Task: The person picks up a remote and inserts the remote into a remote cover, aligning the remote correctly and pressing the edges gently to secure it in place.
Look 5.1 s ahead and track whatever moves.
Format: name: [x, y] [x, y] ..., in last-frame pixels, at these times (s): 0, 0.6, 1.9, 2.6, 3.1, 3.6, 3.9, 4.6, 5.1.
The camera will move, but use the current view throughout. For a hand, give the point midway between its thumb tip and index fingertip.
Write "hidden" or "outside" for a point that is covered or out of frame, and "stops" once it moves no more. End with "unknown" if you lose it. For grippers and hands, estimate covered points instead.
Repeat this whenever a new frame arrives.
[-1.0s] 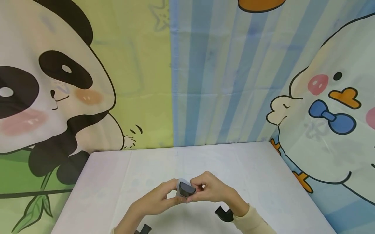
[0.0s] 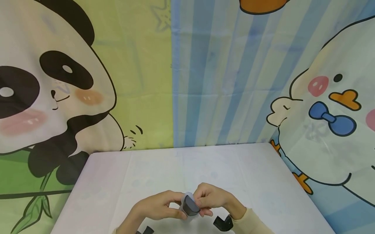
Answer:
black remote control: [190, 205] [187, 201] [184, 178] [186, 188] [187, 197] [191, 200] [190, 199] [183, 190] [185, 194]
translucent silicone remote cover: [189, 206] [185, 201] [182, 180] [186, 192] [187, 200] [192, 202] [191, 201] [183, 192] [184, 196]
left hand: [187, 214] [182, 209] [185, 184] [189, 187] [182, 190] [179, 188] [176, 184] [175, 173] [177, 179]
right hand: [198, 209] [194, 204] [193, 179] [189, 175] [189, 180] [192, 180] [188, 180] [185, 178] [186, 176]

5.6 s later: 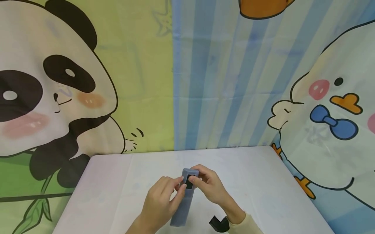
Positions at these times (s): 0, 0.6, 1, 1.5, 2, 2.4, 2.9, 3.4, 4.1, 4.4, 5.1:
black remote control: [185, 196] [182, 198] [184, 205] [181, 195] [183, 197] [181, 195] [183, 198] [186, 199] [185, 198] [187, 199] [185, 182]
translucent silicone remote cover: [185, 198] [182, 198] [184, 205] [181, 195] [183, 197] [181, 196] [183, 199] [186, 200] [185, 199] [187, 200] [185, 182]
left hand: [181, 184] [185, 196] [187, 205] [182, 199] [185, 198] [182, 196] [186, 198] [187, 198] [177, 194] [179, 194] [181, 188]
right hand: [188, 177] [192, 175] [196, 186] [184, 188] [189, 182] [189, 184] [191, 183] [188, 182] [186, 188] [186, 187] [188, 181]

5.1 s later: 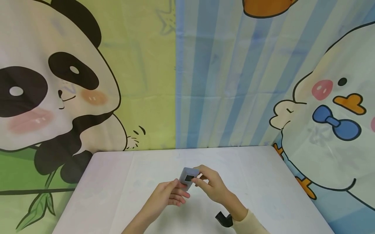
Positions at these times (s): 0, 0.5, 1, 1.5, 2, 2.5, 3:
black remote control: [186, 180] [184, 182] [183, 178] [186, 182] [187, 183] [187, 176] [189, 173]
translucent silicone remote cover: [186, 180] [184, 182] [183, 178] [186, 182] [187, 183] [187, 176] [189, 173]
left hand: [182, 185] [181, 182] [179, 184] [182, 188] [183, 184] [182, 175] [183, 171]
right hand: [189, 179] [187, 188] [189, 188] [189, 182] [189, 183] [189, 176] [191, 171]

